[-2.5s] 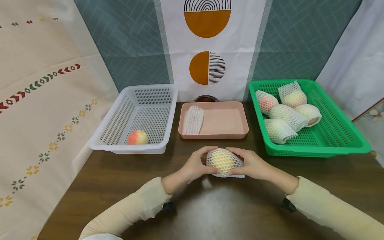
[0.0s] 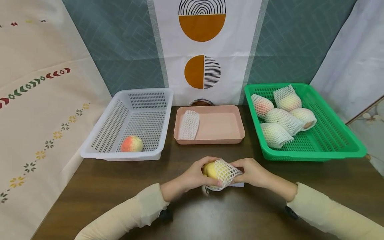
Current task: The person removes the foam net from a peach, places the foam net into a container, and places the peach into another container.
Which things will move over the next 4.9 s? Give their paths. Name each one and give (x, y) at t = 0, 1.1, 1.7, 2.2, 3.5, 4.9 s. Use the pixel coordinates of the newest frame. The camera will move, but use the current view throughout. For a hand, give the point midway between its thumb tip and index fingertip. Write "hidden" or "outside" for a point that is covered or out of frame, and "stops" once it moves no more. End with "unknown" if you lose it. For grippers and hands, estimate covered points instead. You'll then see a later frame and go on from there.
yellow peach: (216, 173) (208, 173) (203, 162) (196, 150) (134, 119) (112, 136)
white foam net: (226, 174) (226, 176) (229, 163) (232, 150) (215, 114) (210, 120)
left hand: (219, 172) (210, 170) (204, 158) (193, 146) (130, 116) (108, 134)
right hand: (226, 176) (230, 170) (230, 158) (232, 145) (225, 114) (214, 122)

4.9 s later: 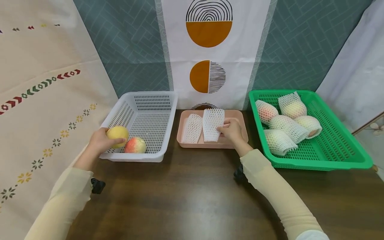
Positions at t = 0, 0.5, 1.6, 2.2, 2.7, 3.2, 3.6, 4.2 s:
yellow peach: (118, 137) (120, 139) (124, 146) stops
left hand: (113, 135) (117, 136) (120, 143) (129, 118) (154, 108) (187, 110) (223, 126) (259, 138)
right hand: (218, 126) (218, 131) (219, 129) (223, 117) (239, 113) (260, 111) (276, 114) (293, 119)

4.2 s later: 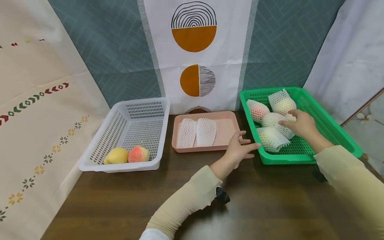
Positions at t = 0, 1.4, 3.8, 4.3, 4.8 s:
red and pale yellow peach: (290, 119) (290, 119) (296, 122) (299, 116) hidden
white foam net: (290, 119) (290, 119) (295, 122) (299, 117) hidden
right hand: (283, 116) (282, 114) (294, 119) (299, 114) unknown

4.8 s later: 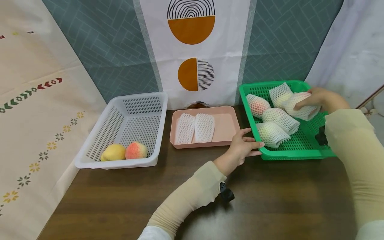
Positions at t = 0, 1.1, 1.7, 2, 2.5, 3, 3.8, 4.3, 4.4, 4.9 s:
red and pale yellow peach: hidden (275, 106) (248, 120) (244, 124) (232, 134) (219, 155) (215, 178) (216, 178) (215, 178) (218, 179)
white foam net: hidden (272, 106) (246, 121) (243, 125) (231, 136) (218, 156) (214, 178) (214, 179) (214, 178) (217, 179)
left hand: (257, 136) (246, 119) (240, 118) (238, 123) (224, 133) (213, 155) (209, 177) (196, 170) (195, 172) (203, 179)

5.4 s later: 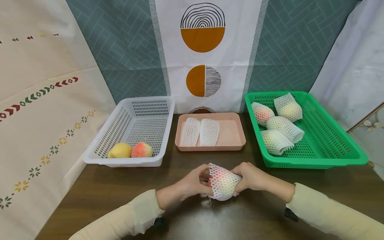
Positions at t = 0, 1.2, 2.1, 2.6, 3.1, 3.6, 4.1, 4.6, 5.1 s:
red and pale yellow peach: (222, 183) (215, 182) (203, 167) (193, 154) (178, 137) (157, 121) (140, 120) (136, 131) (138, 134)
white foam net: (223, 183) (225, 183) (227, 170) (224, 157) (223, 136) (225, 119) (228, 114) (227, 121) (223, 128)
left hand: (212, 181) (210, 180) (201, 164) (192, 150) (175, 134) (153, 119) (136, 116) (132, 127) (135, 132)
right hand: (228, 189) (230, 181) (233, 167) (231, 152) (232, 135) (233, 121) (235, 118) (233, 122) (228, 130)

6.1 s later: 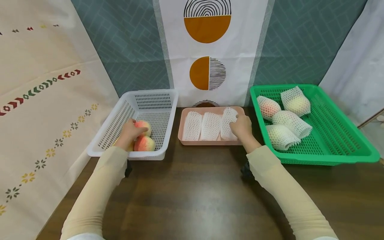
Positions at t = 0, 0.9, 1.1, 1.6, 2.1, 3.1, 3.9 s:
left hand: (139, 124) (185, 108) (207, 111) (246, 135) (268, 141) stops
right hand: (234, 117) (253, 104) (269, 99) (285, 107) (293, 112) (295, 121) (282, 132)

